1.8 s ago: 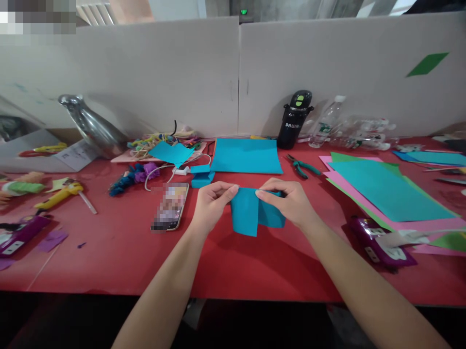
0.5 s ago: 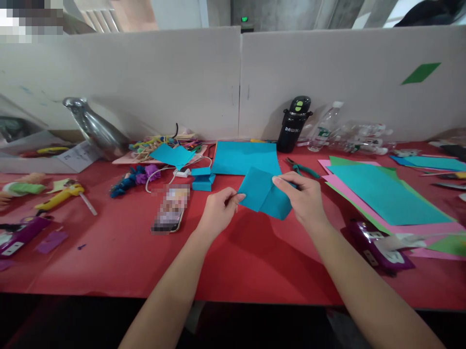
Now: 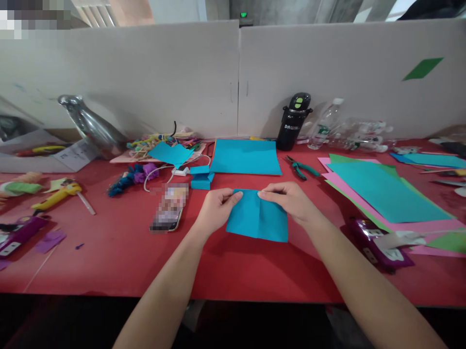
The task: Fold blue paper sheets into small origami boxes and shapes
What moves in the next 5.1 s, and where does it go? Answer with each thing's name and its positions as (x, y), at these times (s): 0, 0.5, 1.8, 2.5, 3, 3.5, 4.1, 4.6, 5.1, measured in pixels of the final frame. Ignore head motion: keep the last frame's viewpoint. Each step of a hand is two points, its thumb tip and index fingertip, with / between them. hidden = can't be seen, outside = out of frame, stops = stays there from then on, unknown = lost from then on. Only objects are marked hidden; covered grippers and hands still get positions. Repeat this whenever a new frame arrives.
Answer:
folded blue paper: (258, 215) (253, 224) (256, 226) (260, 236) (246, 205) (244, 202) (252, 205) stops
left hand: (245, 194)/(230, 207) (244, 196)/(243, 204) (242, 199)/(238, 208) (249, 209)/(237, 218) (238, 189)/(235, 197) (241, 189)/(243, 190) (245, 193)/(245, 192) (245, 194)/(245, 192) (244, 197)/(247, 192)
right hand: (259, 194)/(259, 197) (254, 204)/(258, 209) (257, 193)/(265, 207) (254, 211)/(251, 211) (263, 192)/(250, 186) (250, 200)/(244, 193) (253, 193)/(259, 198) (255, 194)/(256, 194) (255, 195)/(256, 194)

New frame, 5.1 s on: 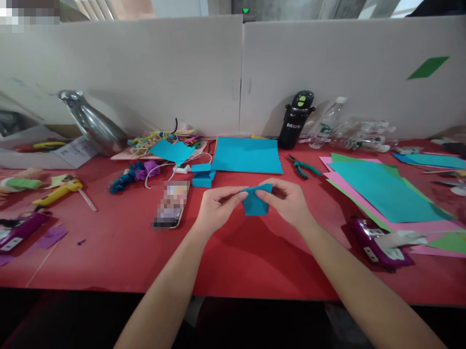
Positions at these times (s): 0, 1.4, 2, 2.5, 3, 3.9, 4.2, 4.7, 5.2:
folded blue paper: (256, 201) (251, 197) (250, 201) (250, 204) (254, 208) (255, 212) (252, 211) (256, 209) (259, 225)
left hand: (246, 195)/(249, 190) (235, 194)/(248, 190) (235, 192)/(246, 189) (234, 193)/(247, 190) (242, 197)/(249, 190) (244, 194)/(246, 197) (241, 191)/(243, 195) (244, 197)/(243, 204) (250, 213)/(242, 220)
right hand: (257, 193)/(258, 193) (262, 199)/(262, 196) (264, 200)/(264, 197) (265, 200)/(268, 198) (267, 195)/(271, 194) (264, 192)/(267, 194) (261, 191)/(261, 194) (257, 193)/(269, 204) (251, 206)/(258, 214)

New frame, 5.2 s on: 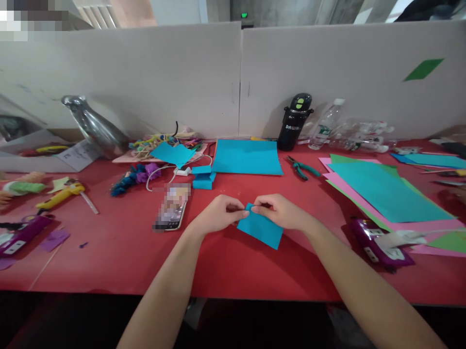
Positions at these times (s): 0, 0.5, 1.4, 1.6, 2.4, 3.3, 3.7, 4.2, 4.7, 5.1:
folded blue paper: (260, 226) (255, 217) (244, 202) (245, 202) (252, 210) (264, 194) (251, 178) (257, 175) (255, 180) (256, 182)
left hand: (250, 214)/(243, 221) (242, 202)/(240, 209) (231, 193)/(230, 196) (234, 194)/(232, 198) (248, 197)/(245, 201) (250, 195)/(246, 197) (245, 188)/(238, 193) (253, 193)/(246, 199) (254, 195)/(247, 206) (253, 197)/(246, 206)
right hand: (252, 207)/(259, 215) (254, 200)/(273, 208) (260, 195)/(266, 206) (258, 193)/(255, 193) (256, 200)/(263, 206) (268, 180)/(268, 187) (272, 177)/(267, 179) (253, 191)/(257, 204) (267, 178)/(266, 192) (289, 165)/(279, 175)

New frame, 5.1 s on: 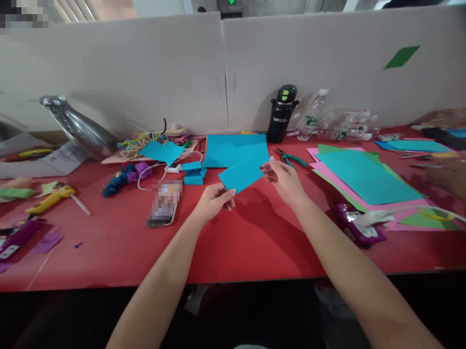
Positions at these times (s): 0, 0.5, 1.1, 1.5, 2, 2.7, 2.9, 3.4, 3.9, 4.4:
folded blue paper: (241, 175) (243, 183) (239, 189) (248, 207) (245, 192) (244, 207) (245, 209) (245, 205) (248, 209) (249, 194)
left hand: (238, 190)/(233, 199) (233, 182)/(230, 197) (229, 183)/(229, 187) (239, 195)/(238, 201) (234, 188)/(233, 195) (237, 195)/(236, 197) (237, 194)/(236, 195) (234, 190)/(234, 191) (238, 195)/(236, 202) (236, 192)/(232, 198)
right hand: (271, 158)/(264, 168) (250, 177)/(251, 186) (248, 183)/(248, 186) (241, 195)/(243, 200) (248, 180)/(252, 189) (252, 207)/(251, 207) (245, 196)/(250, 202) (246, 188)/(249, 197) (243, 186)/(251, 198) (245, 190)/(261, 196)

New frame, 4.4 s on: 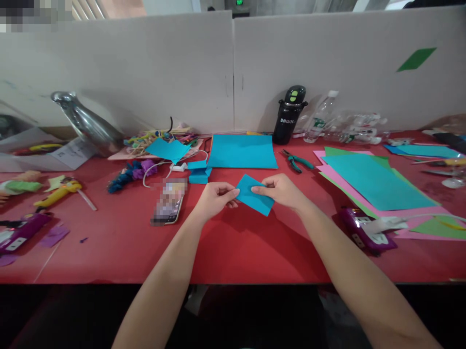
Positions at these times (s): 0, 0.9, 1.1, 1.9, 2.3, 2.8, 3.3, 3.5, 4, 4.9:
folded blue paper: (256, 195) (245, 180) (245, 179) (236, 174) (247, 184) (255, 196) (252, 194) (248, 190) stops
left hand: (242, 191)/(238, 198) (230, 179)/(229, 183) (231, 180)/(230, 184) (222, 175)/(222, 179) (234, 182)/(233, 187) (242, 191)/(241, 196) (240, 188)/(238, 193) (237, 186)/(235, 190) (242, 189)/(240, 179) (230, 184)/(230, 173)
right hand: (251, 190)/(267, 197) (251, 183)/(246, 184) (248, 185)/(248, 190) (264, 169)/(258, 178) (256, 176)/(253, 175) (252, 184)/(253, 191) (252, 182)/(255, 191) (251, 184)/(252, 178) (242, 195)/(240, 176) (256, 177)/(250, 177)

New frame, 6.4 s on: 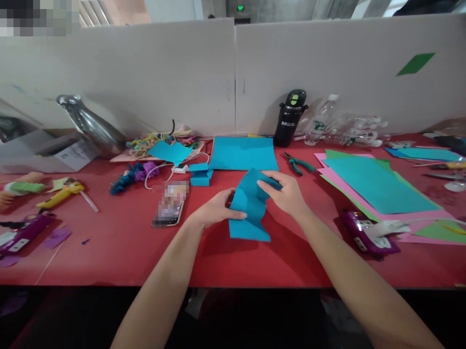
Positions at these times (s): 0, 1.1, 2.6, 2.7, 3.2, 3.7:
folded blue paper: (250, 204) (243, 198) (266, 218) (263, 212) (251, 178) (238, 177)
left hand: (249, 215)/(251, 195) (242, 193)/(238, 181) (249, 222)/(249, 185) (246, 212)/(246, 183) (238, 185)/(234, 177) (233, 184)/(228, 180)
right hand: (259, 182)/(257, 176) (253, 202)/(242, 185) (257, 202)/(249, 182) (261, 208)/(252, 181) (267, 182)/(262, 170) (257, 197)/(248, 180)

